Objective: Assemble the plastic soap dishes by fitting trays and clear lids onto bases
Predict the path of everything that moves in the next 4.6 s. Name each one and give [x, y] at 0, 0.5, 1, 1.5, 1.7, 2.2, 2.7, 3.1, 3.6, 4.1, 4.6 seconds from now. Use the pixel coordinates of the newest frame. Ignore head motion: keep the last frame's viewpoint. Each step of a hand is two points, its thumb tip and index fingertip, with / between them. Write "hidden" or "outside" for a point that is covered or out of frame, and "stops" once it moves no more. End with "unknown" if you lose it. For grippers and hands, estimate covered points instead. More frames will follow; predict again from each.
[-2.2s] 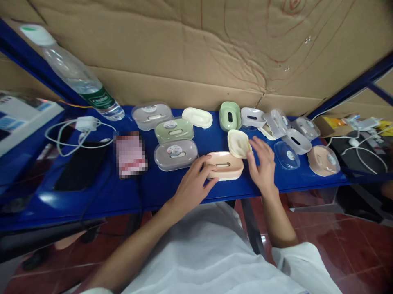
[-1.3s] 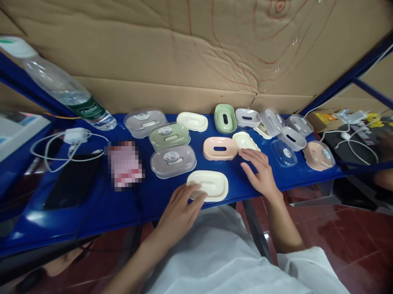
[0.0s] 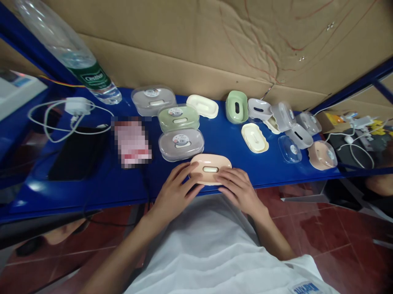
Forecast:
peach slotted soap tray: [210, 169] [213, 170] [213, 170] [213, 169] [212, 170] [219, 145] [219, 138] stops
clear lid with sticker: [290, 149] [283, 147] [216, 166] [215, 166] [214, 166] [221, 143] [220, 135] stops
cream soap dish base: [255, 138] [255, 138] [255, 138] [255, 138] [255, 138] [255, 138] [248, 159] [214, 174] [211, 177] stops
green slotted soap tray: [237, 108] [237, 108] [237, 108] [237, 108] [237, 108] [237, 108] [237, 108] [237, 108] [237, 108] [239, 102] [254, 101]
left hand: [201, 184]/[203, 179] [199, 183]/[204, 178] [199, 182]/[200, 162] [200, 183]/[204, 166] [200, 183]/[203, 166] [199, 182]/[203, 165] [202, 185]/[207, 172] [201, 186]/[206, 172] [206, 189]/[206, 175] [205, 189]/[206, 176] [205, 189]/[206, 170]
right hand: [224, 187]/[217, 178] [295, 156]/[293, 150] [233, 182]/[227, 175] [218, 185]/[219, 172] [219, 185]/[220, 171] [227, 162]/[226, 143] [248, 176]/[247, 168] [230, 180]/[221, 174] [241, 126]/[239, 120] [237, 118]/[239, 122] [267, 112]/[269, 103]

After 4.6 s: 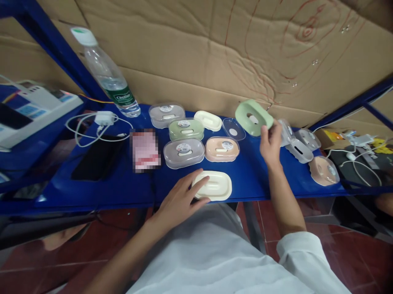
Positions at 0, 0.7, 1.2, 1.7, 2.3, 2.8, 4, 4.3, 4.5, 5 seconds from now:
cream soap dish base: [212, 185] [215, 195] hidden hidden hidden hidden hidden hidden hidden hidden
green slotted soap tray: [254, 118] [215, 179] [210, 177] [210, 179] [209, 178] [209, 177] [254, 166] [251, 147] stops
clear lid with sticker: [233, 128] [233, 128] [233, 128] [233, 128] [217, 176] [211, 174] [257, 164] [254, 144] stops
cream soap dish base: [208, 121] [208, 121] [208, 121] [208, 121] [208, 121] [208, 121] [208, 121] [208, 121] [206, 120] [225, 170]
left hand: [206, 197]/[208, 178] [206, 199]/[207, 173] [206, 195]/[207, 175] [201, 191]/[205, 175] [203, 194]/[199, 170] [200, 189]/[202, 171] [204, 194]/[209, 177] [204, 193]/[209, 180] [203, 193]/[208, 183] [201, 199]/[201, 177]
right hand: [264, 127]/[266, 120] [232, 176]/[231, 158] [219, 194]/[214, 177] [238, 142]/[231, 138] [239, 162]/[230, 163] [216, 194]/[213, 174] [256, 180]/[265, 163] [246, 127]/[243, 121] [214, 129]/[214, 126] [240, 189]/[236, 184]

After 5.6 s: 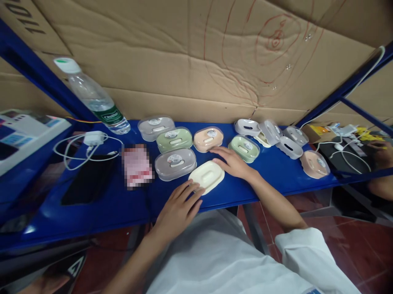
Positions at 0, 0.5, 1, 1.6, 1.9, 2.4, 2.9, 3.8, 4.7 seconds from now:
peach slotted soap tray: [208, 140] [202, 133] stops
clear lid with sticker: [209, 137] [203, 131] stops
green slotted soap tray: [244, 149] [237, 146] [225, 131] stops
clear lid with sticker: [245, 147] [239, 143] [226, 129] stops
cream soap dish base: [206, 177] [207, 182] [208, 184] [200, 193] hidden hidden hidden hidden hidden
gray slotted soap tray: [247, 127] [247, 127] [248, 128] [211, 176] [204, 179] [205, 181] [205, 181] [227, 159] [222, 151]
clear lid with sticker: hidden hidden hidden [241, 132] [241, 132] [244, 131] [217, 171] [229, 156] [223, 149]
gray slotted soap tray: [270, 133] [270, 133] [270, 133] [270, 133] [270, 133] [270, 133] [270, 133] [270, 133] [267, 153]
clear lid with sticker: [273, 131] [273, 131] [273, 131] [273, 131] [273, 131] [273, 131] [273, 131] [273, 131] [268, 150]
cream soap dish base: [262, 139] [262, 139] [262, 139] [262, 139] [262, 139] [262, 139] [262, 139] [262, 139] [254, 156]
gray soap dish with clear lid: [176, 163] [176, 163] [176, 163] [176, 163] [176, 163] [176, 163] [176, 163] [176, 164] [187, 154]
left hand: [200, 200]/[206, 190] [199, 200]/[203, 195] [200, 200]/[201, 197] [197, 196]/[195, 178] [195, 197]/[199, 186] [197, 197]/[199, 187] [196, 197]/[197, 178] [181, 188]/[178, 174] [197, 195]/[201, 185]
right hand: [213, 160]/[208, 153] [244, 156]/[243, 147] [245, 132]/[244, 129] [216, 191]/[209, 186] [208, 200]/[194, 195] [243, 136]/[245, 139] [234, 163]/[228, 158] [228, 170]/[232, 152] [265, 157]/[270, 148]

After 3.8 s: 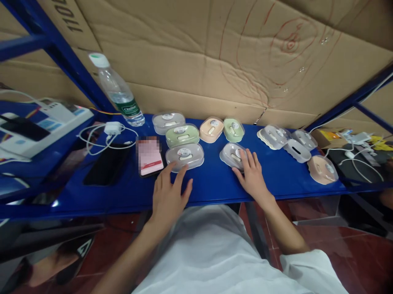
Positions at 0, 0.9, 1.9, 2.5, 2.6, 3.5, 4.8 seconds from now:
gray slotted soap tray: [234, 156] [228, 148] stops
clear lid with sticker: [236, 154] [229, 145] stops
gray slotted soap tray: [274, 137] [274, 153] [216, 179] [213, 182] [211, 179] [210, 174] [214, 177]
clear lid with sticker: [276, 135] [275, 150] [218, 176] [241, 169] [244, 169] [244, 169] [216, 175]
cream soap dish base: [265, 140] [260, 155] [255, 157] stops
gray soap dish with clear lid: [185, 157] [196, 149] stops
left hand: [189, 179]/[187, 166] [202, 187]/[207, 178] [209, 195]/[208, 170] [209, 196]/[213, 192] [208, 195]/[212, 191] [208, 192]/[210, 186] [207, 194]/[207, 171]
right hand: [234, 167]/[239, 150] [271, 157]/[277, 149] [226, 193]/[228, 183] [248, 185]/[247, 174] [235, 193]/[234, 179] [224, 194]/[221, 179] [221, 195]/[217, 179]

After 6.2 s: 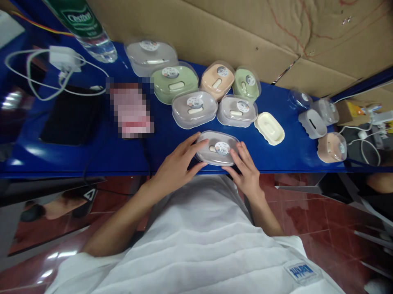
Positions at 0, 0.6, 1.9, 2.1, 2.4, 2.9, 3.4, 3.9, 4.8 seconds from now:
gray slotted soap tray: [216, 149] [295, 106] [283, 92] stops
clear lid with sticker: [218, 147] [296, 104] [283, 90] stops
cream soap dish base: [270, 128] [270, 128] [215, 148] [215, 147] [201, 149] hidden hidden hidden hidden
gray slotted soap tray: [313, 124] [313, 124] [314, 122] [284, 134] [230, 148] [220, 147] [221, 150] stops
clear lid with sticker: [300, 99] [300, 99] [300, 99] [300, 99] [300, 99] [300, 99] [301, 103] [280, 142] [221, 147]
left hand: [205, 162]/[209, 140] [205, 163]/[209, 142] [205, 163]/[210, 155] [204, 160]/[210, 150] [203, 161]/[210, 144] [204, 161]/[210, 149] stops
right hand: [227, 167]/[234, 151] [279, 128]/[309, 106] [300, 127]/[311, 124] [274, 144]/[278, 138] [220, 167]/[216, 153] [218, 165]/[209, 154] [297, 107]/[311, 101] [277, 149]/[283, 136] [222, 165]/[225, 148]

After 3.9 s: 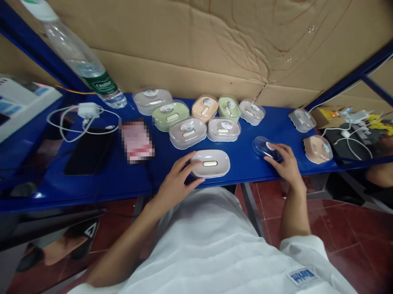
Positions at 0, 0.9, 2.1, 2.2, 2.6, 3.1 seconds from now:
gray slotted soap tray: [209, 163] [209, 163] [223, 125] [225, 117] [219, 96] [220, 96]
clear lid with sticker: [266, 149] [211, 160] [226, 121] [227, 112] [221, 93] [221, 93]
left hand: [201, 177]/[203, 162] [201, 177]/[204, 162] [143, 155]/[128, 142] [145, 156]/[134, 148] [145, 154]/[129, 141] [204, 186]/[208, 176]
right hand: [265, 155]/[269, 144] [217, 177]/[215, 160] [232, 140]/[238, 120] [232, 130]/[237, 111] [222, 106]/[228, 90] [298, 133]/[321, 124]

